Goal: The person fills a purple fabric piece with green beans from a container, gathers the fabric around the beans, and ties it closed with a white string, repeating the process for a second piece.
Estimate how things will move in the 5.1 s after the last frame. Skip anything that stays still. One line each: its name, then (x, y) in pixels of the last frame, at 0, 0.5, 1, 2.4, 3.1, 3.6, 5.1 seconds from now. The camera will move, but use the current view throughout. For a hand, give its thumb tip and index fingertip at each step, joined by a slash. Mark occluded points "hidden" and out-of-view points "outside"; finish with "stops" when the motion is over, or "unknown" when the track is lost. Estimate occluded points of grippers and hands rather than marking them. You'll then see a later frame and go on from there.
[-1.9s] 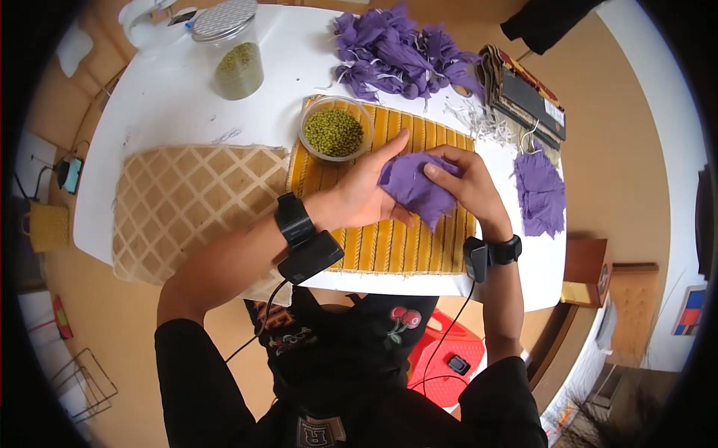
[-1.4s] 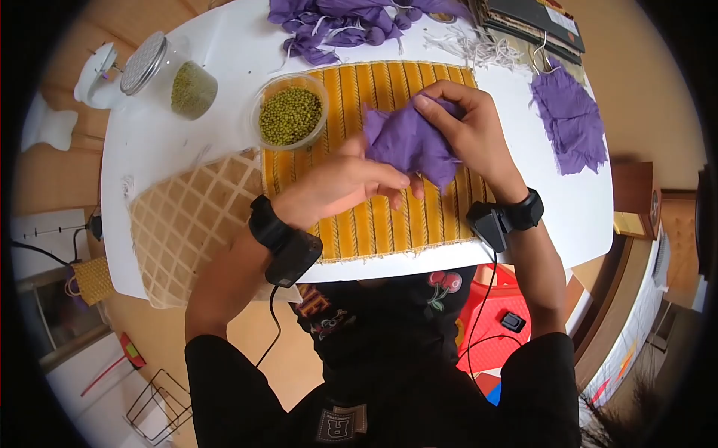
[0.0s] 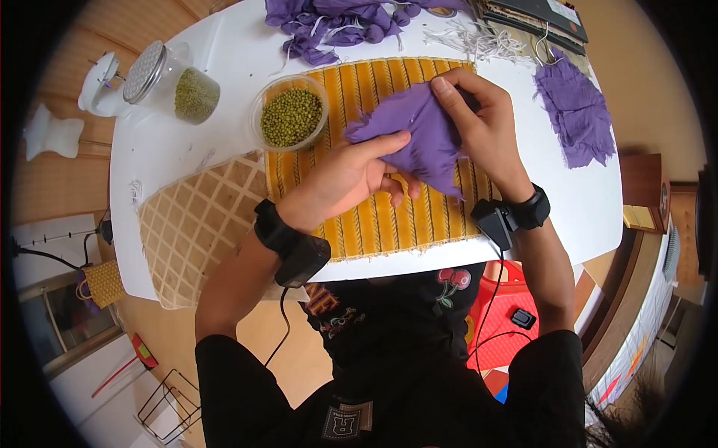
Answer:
purple fabric piece: (415, 131) (425, 135) (395, 112) (419, 120) (415, 120) (416, 122) (402, 120)
left hand: (403, 131)/(423, 140) (407, 140)/(423, 149) (379, 110)/(404, 116) (402, 130)/(422, 158) (397, 140)/(418, 146) (399, 143)/(416, 151) (412, 145)/(404, 183)
right hand: (433, 86)/(428, 90) (441, 80)/(438, 84) (434, 168)/(440, 161) (413, 118)/(400, 108) (408, 126)/(394, 112) (408, 124)/(398, 107) (417, 112)/(414, 61)

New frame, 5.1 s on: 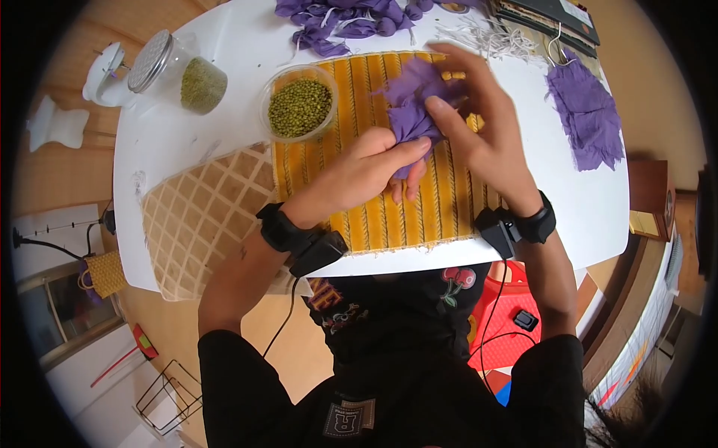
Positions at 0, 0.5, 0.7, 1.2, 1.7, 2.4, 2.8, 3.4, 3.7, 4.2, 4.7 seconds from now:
purple fabric piece: (415, 114) (414, 139) (412, 138) (417, 140) (416, 146) (427, 132) (422, 124) (429, 114) (398, 166) (425, 149) (436, 135)
left hand: (424, 141)/(414, 179) (406, 113)/(400, 171) (403, 106)/(405, 166) (407, 131)/(410, 159) (399, 143)/(411, 164) (417, 130)/(418, 164) (422, 135)/(425, 147) (412, 131)/(414, 147) (409, 145)/(419, 158) (421, 166)/(422, 162) (407, 132)/(413, 118)
right hand: (431, 106)/(428, 55) (415, 147)/(408, 130) (424, 132)/(417, 122) (439, 133)/(418, 120) (435, 141)/(413, 132) (442, 129)/(428, 118) (435, 121)/(434, 130) (437, 115)/(427, 45) (438, 161)/(418, 130) (433, 142)/(441, 156) (422, 108)/(435, 141)

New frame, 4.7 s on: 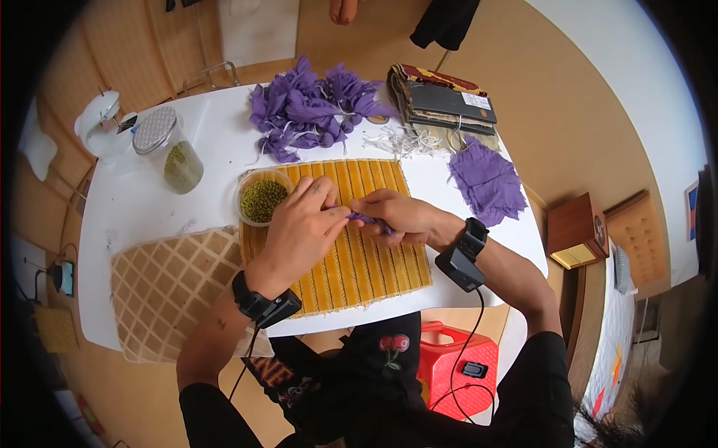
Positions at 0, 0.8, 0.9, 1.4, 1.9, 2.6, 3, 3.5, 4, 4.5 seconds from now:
purple fabric piece: (361, 218) (366, 207) (362, 206) (359, 202) (357, 202) (357, 202) (356, 199) (349, 192) (345, 197) (338, 196)
white string: hidden hidden hidden (438, 130) (433, 116) (450, 116) (354, 303) (353, 240) (353, 235) (352, 216)
left hand: (342, 217)/(346, 208) (356, 231)/(356, 233) (354, 228)/(352, 233) (351, 225)/(349, 232) (350, 225)/(348, 231) (350, 224)/(348, 234) (351, 223)/(351, 229) (349, 223)/(350, 231) (346, 220)/(349, 226) (342, 216)/(348, 214)
right hand: (351, 201)/(361, 223) (401, 148)/(407, 152) (409, 144)/(411, 147) (444, 125)/(444, 124) (450, 112)/(452, 112) (470, 106)/(471, 103) (385, 272)/(385, 264) (364, 219)/(371, 222) (359, 211)/(369, 223) (366, 196)/(358, 191)

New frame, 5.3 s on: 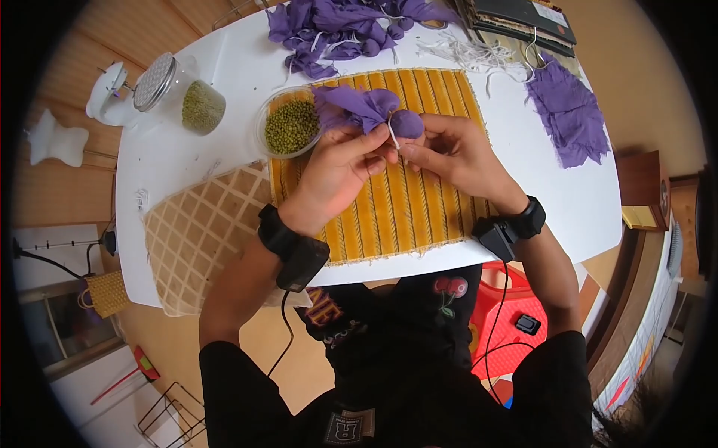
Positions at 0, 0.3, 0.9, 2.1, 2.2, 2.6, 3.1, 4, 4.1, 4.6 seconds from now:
purple fabric piece: (370, 110) (367, 109) (379, 119) (387, 126) stops
white string: (392, 127) (389, 125) (404, 140) (422, 140) (421, 141) (422, 138) (420, 137) (418, 146) stops
left hand: (378, 129)/(391, 117) (377, 125)/(389, 116) (385, 138)/(398, 119) (406, 151)/(416, 144) (407, 151)/(417, 144) (400, 154)/(409, 140) (400, 152)/(407, 144) (399, 153)/(406, 141) (399, 154)/(407, 142) (404, 152)/(407, 151)
right hand: (403, 151)/(408, 156) (405, 141)/(399, 125) (407, 143)/(406, 155) (429, 133)/(430, 132) (430, 133)/(433, 130) (441, 126)/(441, 117) (434, 127)/(437, 116) (438, 152)/(428, 136) (436, 154)/(426, 136) (428, 150)/(426, 137)

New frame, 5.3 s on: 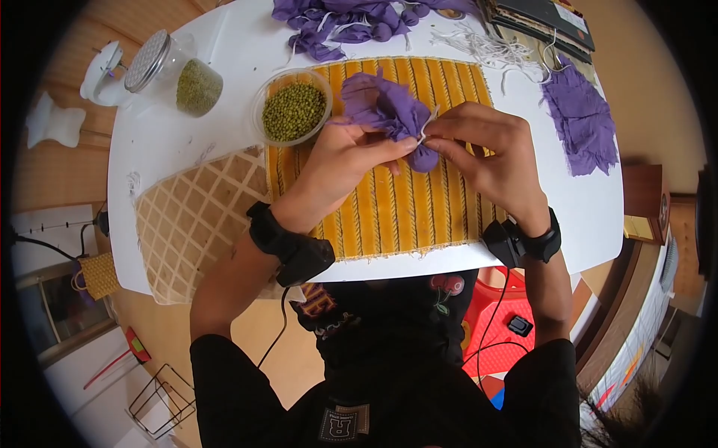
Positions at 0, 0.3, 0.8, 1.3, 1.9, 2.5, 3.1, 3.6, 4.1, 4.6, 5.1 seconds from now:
white string: (423, 132) (424, 133) (420, 135) (422, 125) (423, 128) (416, 131) (417, 127) (418, 132) (420, 130) (410, 120) (414, 124)
left hand: (409, 142)/(417, 125) (407, 148)/(415, 137) (408, 143)/(411, 122) (408, 144)/(413, 140) (409, 143)/(413, 144) (405, 128)/(408, 139) (404, 129)/(415, 128) (406, 136)/(406, 140) stops
right hand: (437, 144)/(432, 130) (440, 153)/(432, 141) (436, 153)/(429, 143) (441, 148)/(434, 136) (433, 151)/(432, 140) (428, 137)/(433, 133) (438, 131)/(436, 124) (434, 140)/(431, 130) (426, 142)/(423, 147) (437, 121)/(428, 127) (431, 139)/(430, 135)

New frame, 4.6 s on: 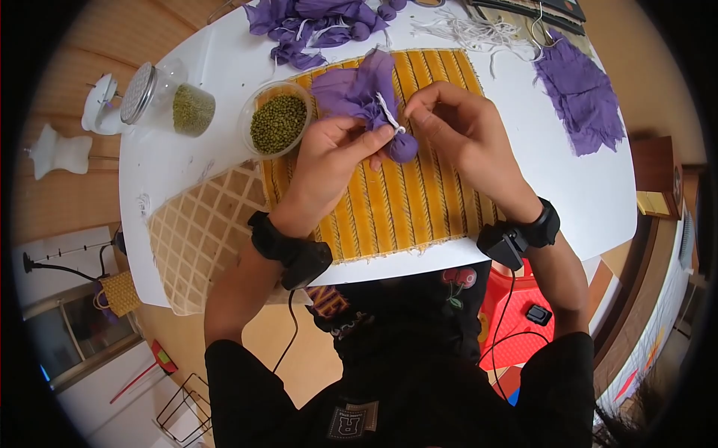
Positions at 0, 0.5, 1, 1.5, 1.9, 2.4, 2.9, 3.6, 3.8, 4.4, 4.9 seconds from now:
white string: (390, 118) (393, 121) (388, 119) (402, 118) (404, 119) (403, 114) (406, 114) (412, 132) (421, 123) (406, 120) (401, 118)
left hand: (387, 130)/(391, 135) (387, 129)/(393, 134) (375, 129)/(388, 118) (379, 130)/(391, 124) (382, 126)/(395, 126) (377, 128)/(391, 116) (380, 130)/(394, 119) (391, 136)/(395, 118) (393, 137)/(394, 112) (384, 132)/(391, 131) (381, 133)/(392, 118)
right hand: (415, 115)/(408, 122) (412, 134)/(412, 130) (417, 131)/(403, 123) (427, 113)/(415, 100) (431, 113)/(419, 99) (416, 121)/(423, 117) (410, 124)/(409, 119) (413, 140)/(418, 129) (412, 138)/(416, 126) (441, 95)/(443, 80) (412, 128)/(412, 120)

